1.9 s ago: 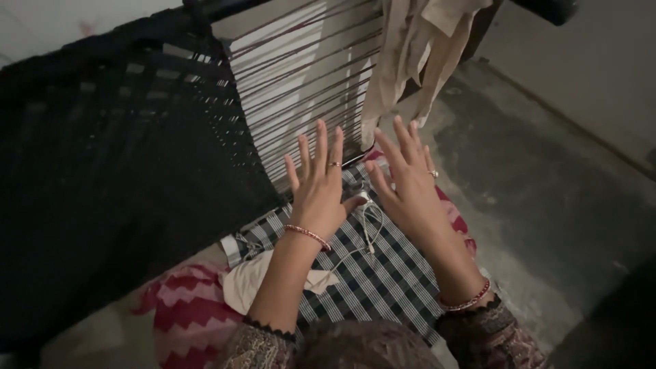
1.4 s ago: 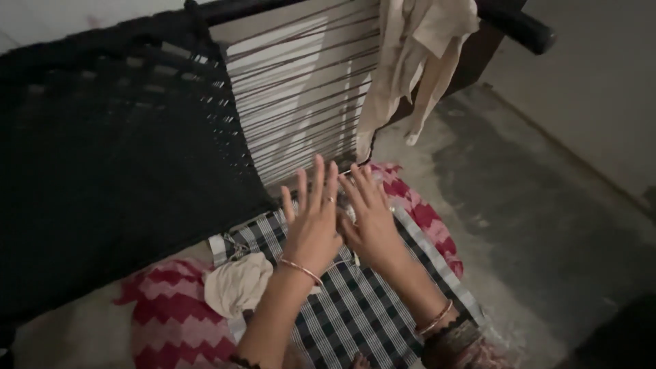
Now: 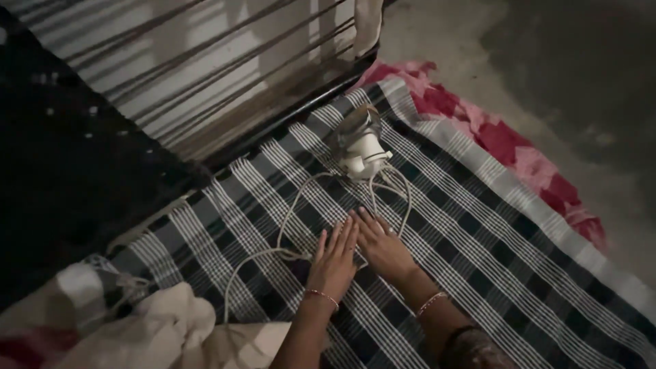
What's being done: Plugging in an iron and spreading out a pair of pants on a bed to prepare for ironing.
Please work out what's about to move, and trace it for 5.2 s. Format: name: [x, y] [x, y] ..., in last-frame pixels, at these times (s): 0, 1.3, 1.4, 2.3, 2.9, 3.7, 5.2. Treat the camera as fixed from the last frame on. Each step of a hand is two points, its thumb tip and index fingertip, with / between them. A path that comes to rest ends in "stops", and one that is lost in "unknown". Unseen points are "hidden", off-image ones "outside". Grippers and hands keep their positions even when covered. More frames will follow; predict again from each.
white iron plug: hidden hidden [361, 279] [347, 207] outside hidden hidden
left hand: [351, 261]/[354, 223] [369, 256]/[359, 237] [362, 250]/[353, 236] [308, 171]/[319, 156] [277, 223]/[269, 234] [207, 276]/[207, 290] unknown
right hand: [364, 249]/[350, 221] [377, 262]/[380, 257] [361, 276]/[367, 262] [329, 209]/[351, 179] outside unknown

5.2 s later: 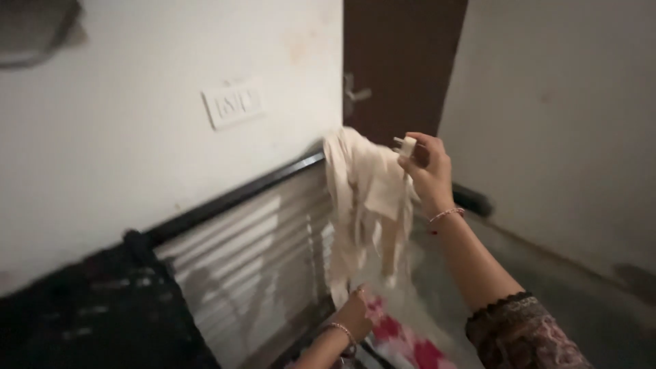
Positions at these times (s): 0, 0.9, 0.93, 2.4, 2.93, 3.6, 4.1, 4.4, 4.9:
white iron plug: [407, 147] [243, 93] [243, 98] [228, 120] stops
left hand: [380, 310]/[365, 279] [232, 151]/[211, 112] [231, 152]/[211, 112] [221, 142]/[227, 117] [230, 143]/[227, 130] [229, 167]/[214, 133] [226, 165]/[206, 126] [244, 173]/[213, 134] [283, 242]/[236, 195]
right hand: [400, 160]/[408, 137] [239, 103]/[246, 79] [238, 106]/[246, 84] [233, 123]/[233, 111] [235, 123]/[234, 116] [248, 133]/[240, 109] [250, 133]/[247, 108] [242, 141]/[244, 102] [265, 223]/[274, 166]

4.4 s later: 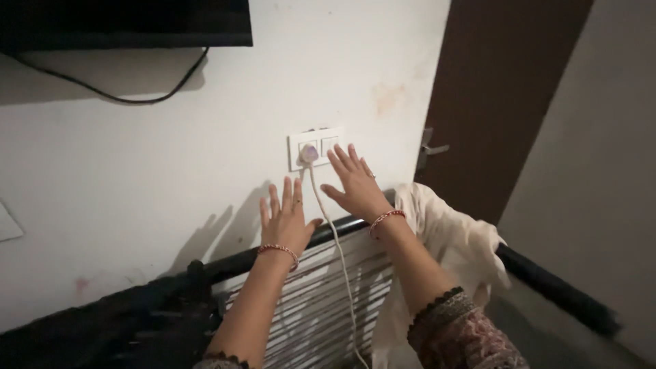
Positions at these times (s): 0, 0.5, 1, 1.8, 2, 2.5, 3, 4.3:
left hand: [319, 221]/[297, 178] [351, 309]/[309, 246] outside/[319, 335] outside outside outside outside outside
right hand: [322, 189]/[331, 151] [336, 285]/[352, 222] outside/[357, 303] outside outside outside outside outside

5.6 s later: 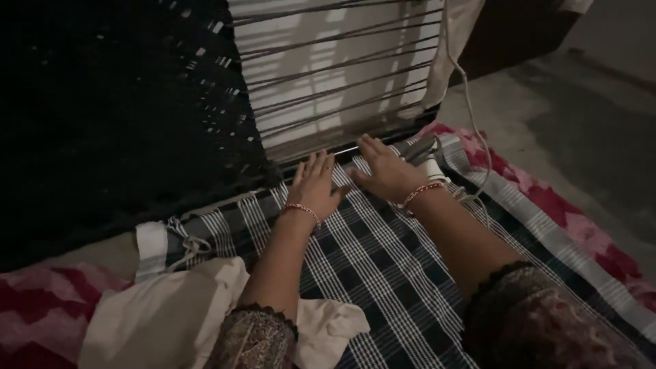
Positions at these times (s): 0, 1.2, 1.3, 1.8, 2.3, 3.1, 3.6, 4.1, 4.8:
cream drawstring pants: [174, 318] [174, 318] [174, 318] [174, 318] [190, 288] [231, 253] [196, 275] [232, 269] [215, 267]
left hand: [347, 189]/[329, 153] [328, 205]/[319, 168] [302, 213]/[295, 172] [245, 263]/[230, 235] [249, 269]/[224, 248] [232, 252]/[205, 238] [109, 229]/[94, 229] [175, 224]/[145, 219] [200, 212]/[200, 206]
right hand: [351, 172]/[362, 139] [363, 191]/[369, 186] [341, 196]/[350, 187] [271, 257]/[275, 248] [251, 265]/[264, 253] [287, 194]/[284, 197] [262, 288]/[263, 276] [290, 222]/[287, 215] [272, 288]/[272, 261]

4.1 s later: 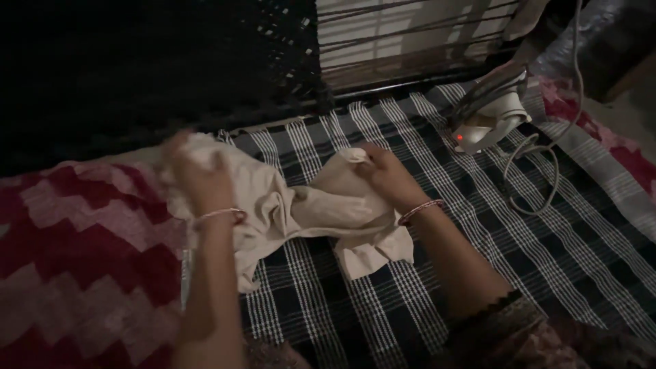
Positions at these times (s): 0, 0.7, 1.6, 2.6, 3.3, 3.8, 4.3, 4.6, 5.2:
cream drawstring pants: [287, 210] [265, 209] [302, 212] [313, 239] [353, 215] [318, 215] [311, 213] stops
left hand: [217, 151]/[185, 140] [251, 139]/[252, 132] [313, 182]/[293, 158] [344, 249]/[320, 201] [307, 194]/[297, 191] [267, 191]/[248, 175] [246, 168]/[224, 154] [232, 165]/[220, 160] [221, 167]/[214, 151]
right hand: [353, 166]/[349, 158] [327, 239]/[325, 208] [350, 139]/[339, 120] [366, 211]/[362, 210] [436, 170]/[448, 174] [328, 187]/[323, 179] [299, 163]/[300, 146] [296, 160]/[301, 141] [303, 146]/[305, 136]

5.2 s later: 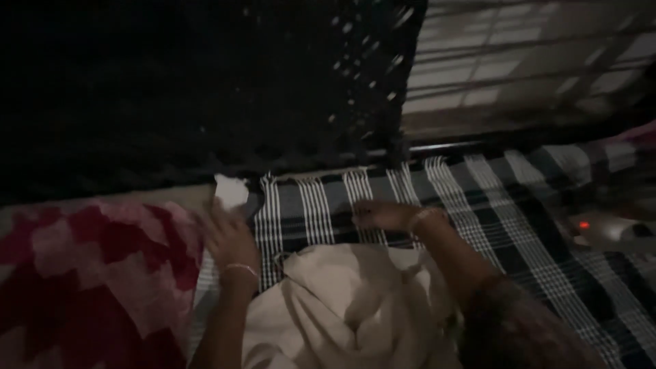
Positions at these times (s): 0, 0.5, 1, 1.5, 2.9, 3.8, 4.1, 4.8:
cream drawstring pants: [354, 307] [385, 339] outside outside outside [487, 363] [521, 345] [511, 306]
left hand: [241, 230]/[235, 209] [352, 313]/[342, 313] [402, 325]/[402, 320] outside outside [271, 244]/[272, 224] [147, 200]/[155, 173] [143, 120]/[99, 112]
right hand: [354, 224]/[356, 203] [434, 361]/[423, 346] outside outside outside unknown

